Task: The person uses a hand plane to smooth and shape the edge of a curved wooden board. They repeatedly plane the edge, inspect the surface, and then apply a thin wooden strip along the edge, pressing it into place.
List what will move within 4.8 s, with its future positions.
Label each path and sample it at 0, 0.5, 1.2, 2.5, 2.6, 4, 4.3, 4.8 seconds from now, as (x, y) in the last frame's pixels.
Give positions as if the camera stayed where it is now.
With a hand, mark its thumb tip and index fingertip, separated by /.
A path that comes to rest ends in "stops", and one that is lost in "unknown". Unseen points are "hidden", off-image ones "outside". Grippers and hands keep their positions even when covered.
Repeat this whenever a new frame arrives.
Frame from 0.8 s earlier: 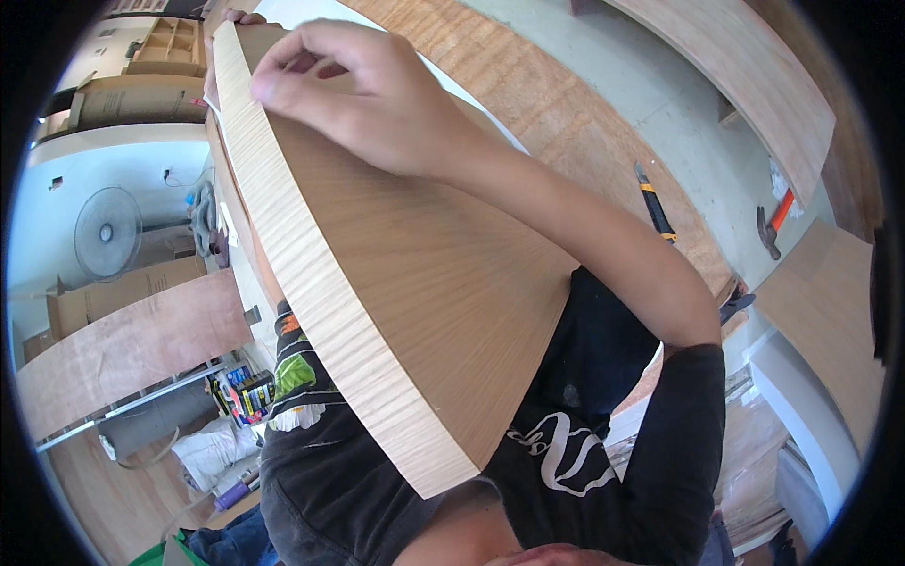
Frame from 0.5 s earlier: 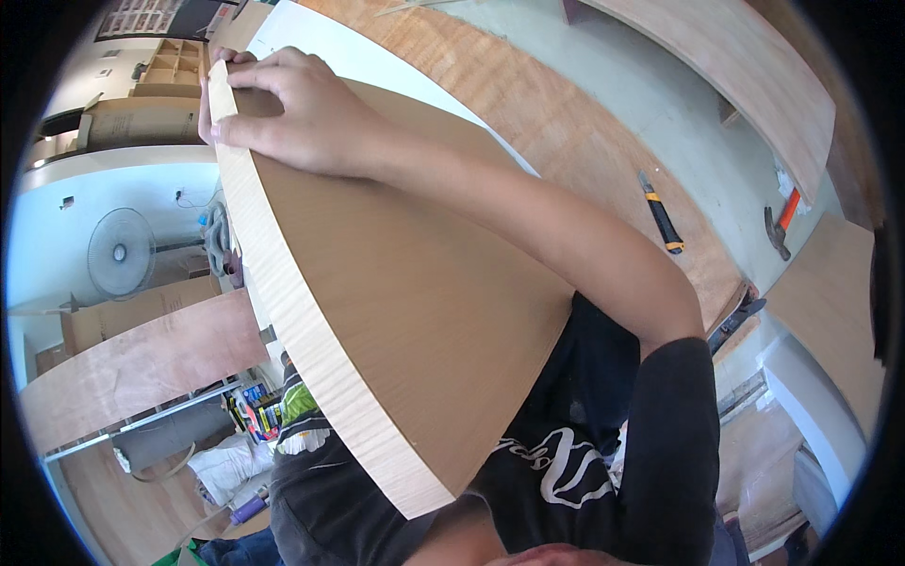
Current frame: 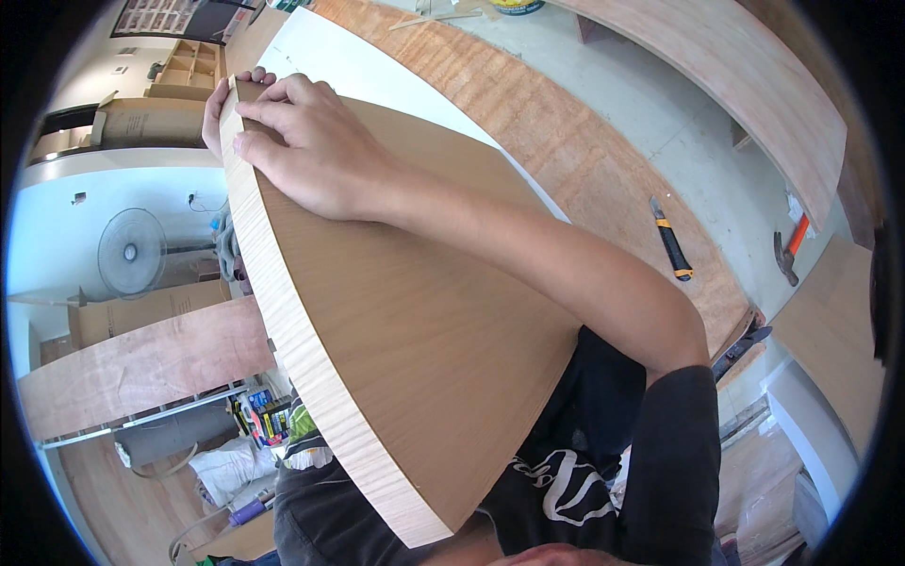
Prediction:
wooden board with veneered edge: (403, 304) (401, 308) (391, 319) (381, 333) (382, 332) (391, 301) stops
left hand: (219, 84)/(245, 77) (223, 96)/(241, 92) (210, 108)/(230, 98) (157, 155)/(184, 137) (150, 161)/(176, 141) (200, 278)/(233, 225) (214, 276)/(232, 227) (225, 260)/(240, 219)
right hand: (236, 155)/(243, 121) (250, 111)/(252, 103) (231, 93)/(246, 101) (211, 104)/(234, 101) (211, 105)/(234, 101) (237, 153)/(248, 93) (251, 168)/(248, 96) (247, 166)/(243, 103)

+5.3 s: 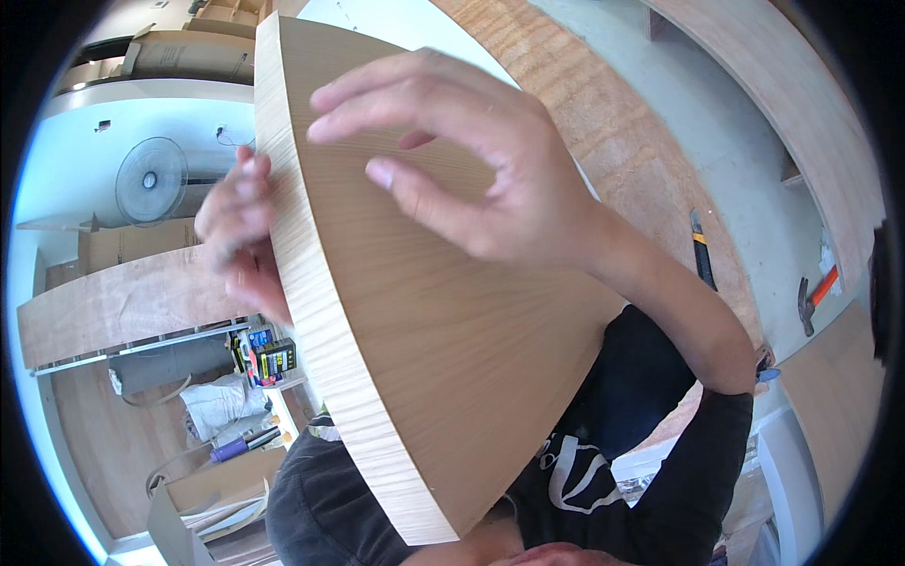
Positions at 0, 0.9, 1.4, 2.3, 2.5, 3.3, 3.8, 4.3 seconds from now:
wooden board with veneered edge: (431, 276) (412, 287) (417, 270) (448, 295) (450, 288) (564, 211) (491, 223) (482, 210)
left hand: (227, 279)/(262, 226) (264, 315)/(277, 258) (280, 331)/(277, 308) (303, 388)/(312, 361) (312, 382)/(320, 355) (244, 262)/(269, 177) outside (322, 21)/(317, 14)
right hand: (372, 168)/(333, 140) (357, 231)/(329, 238) (355, 284)/(354, 286) (440, 333)/(383, 358) (442, 402)/(391, 403) (441, 457)/(457, 496) (465, 463)/(494, 460) (525, 480)/(574, 457)

